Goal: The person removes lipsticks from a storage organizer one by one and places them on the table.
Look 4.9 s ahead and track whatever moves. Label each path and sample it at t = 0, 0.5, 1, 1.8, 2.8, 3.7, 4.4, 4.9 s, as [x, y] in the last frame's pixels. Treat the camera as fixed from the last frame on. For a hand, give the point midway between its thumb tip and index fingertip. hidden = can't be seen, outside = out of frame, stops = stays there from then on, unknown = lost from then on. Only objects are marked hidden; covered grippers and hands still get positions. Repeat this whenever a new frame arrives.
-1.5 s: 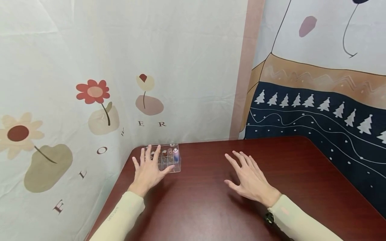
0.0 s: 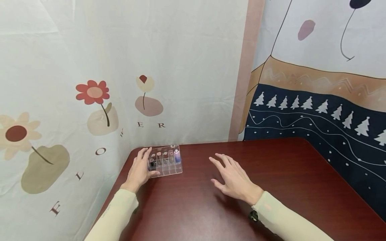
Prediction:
clear plastic lipstick organizer: [165, 161] [167, 163] [171, 165] [181, 170] [195, 173] [208, 177] [215, 178] [219, 180]
black lipstick: [153, 163] [155, 164] [159, 166] [169, 170] [182, 174] [197, 177] [204, 178] [206, 180]
pink and blue gradient lipstick: hidden hidden [155, 168] [164, 172] [177, 176] [191, 179] [198, 180] [200, 181]
left hand: [149, 160] [152, 162] [156, 164] [166, 169] [178, 173] [191, 175] [198, 176] [201, 178]
right hand: [205, 169] [198, 169] [192, 168] [188, 166] [199, 169] [215, 172] [222, 174] [225, 175]

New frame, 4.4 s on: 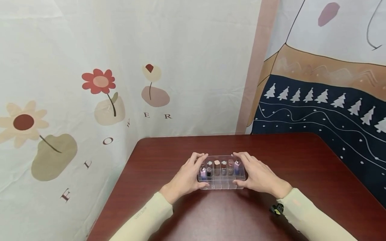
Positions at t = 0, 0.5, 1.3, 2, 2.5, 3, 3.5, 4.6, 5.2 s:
black lipstick: [209, 172] [212, 173] [215, 175] [214, 175] [214, 175] [214, 175] [214, 175] [216, 175] [223, 169]
right hand: [228, 168] [231, 170] [234, 172] [225, 168] [216, 171] [209, 175] [208, 175] [211, 171] [218, 163]

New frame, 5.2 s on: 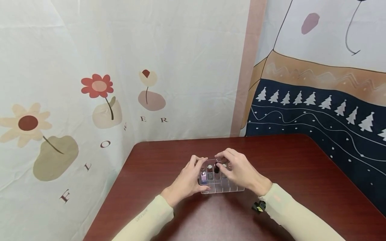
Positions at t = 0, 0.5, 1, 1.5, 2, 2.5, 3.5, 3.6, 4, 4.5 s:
black lipstick: [217, 168] [226, 157] [236, 151] [245, 150] [251, 154] [252, 157] stops
right hand: [212, 162] [220, 153] [232, 146] [241, 145] [247, 150] [247, 152] [246, 150] [246, 150] [238, 151] [224, 161]

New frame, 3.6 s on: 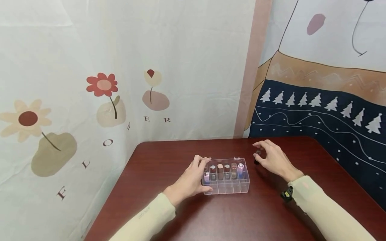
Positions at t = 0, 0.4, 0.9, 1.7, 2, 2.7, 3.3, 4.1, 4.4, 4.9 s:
right hand: [250, 151] [242, 151] [228, 161] [208, 173] [204, 175] stops

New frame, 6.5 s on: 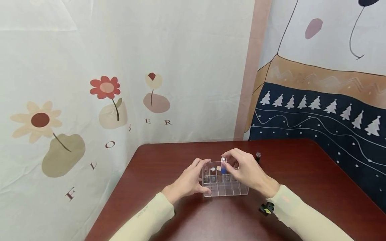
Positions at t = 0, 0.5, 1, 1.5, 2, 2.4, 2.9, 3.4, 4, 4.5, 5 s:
pink and blue gradient lipstick: [224, 166] [229, 163] [233, 159] [239, 156] [246, 153] [252, 152] [259, 153] [265, 154] [268, 155] [267, 158] [267, 159]
right hand: [217, 162] [223, 160] [228, 156] [235, 153] [242, 150] [248, 149] [255, 149] [260, 150] [263, 151] [262, 154] [261, 155]

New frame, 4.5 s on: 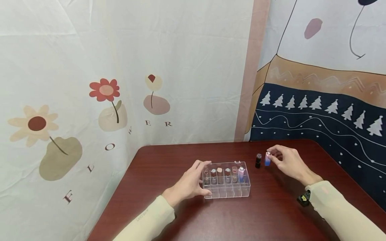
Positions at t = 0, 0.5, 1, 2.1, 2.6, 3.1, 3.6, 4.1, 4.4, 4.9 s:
right hand: [263, 155] [262, 156] [262, 157] [261, 156] [261, 153] [256, 155] [246, 159] [239, 165] [237, 167] [236, 169]

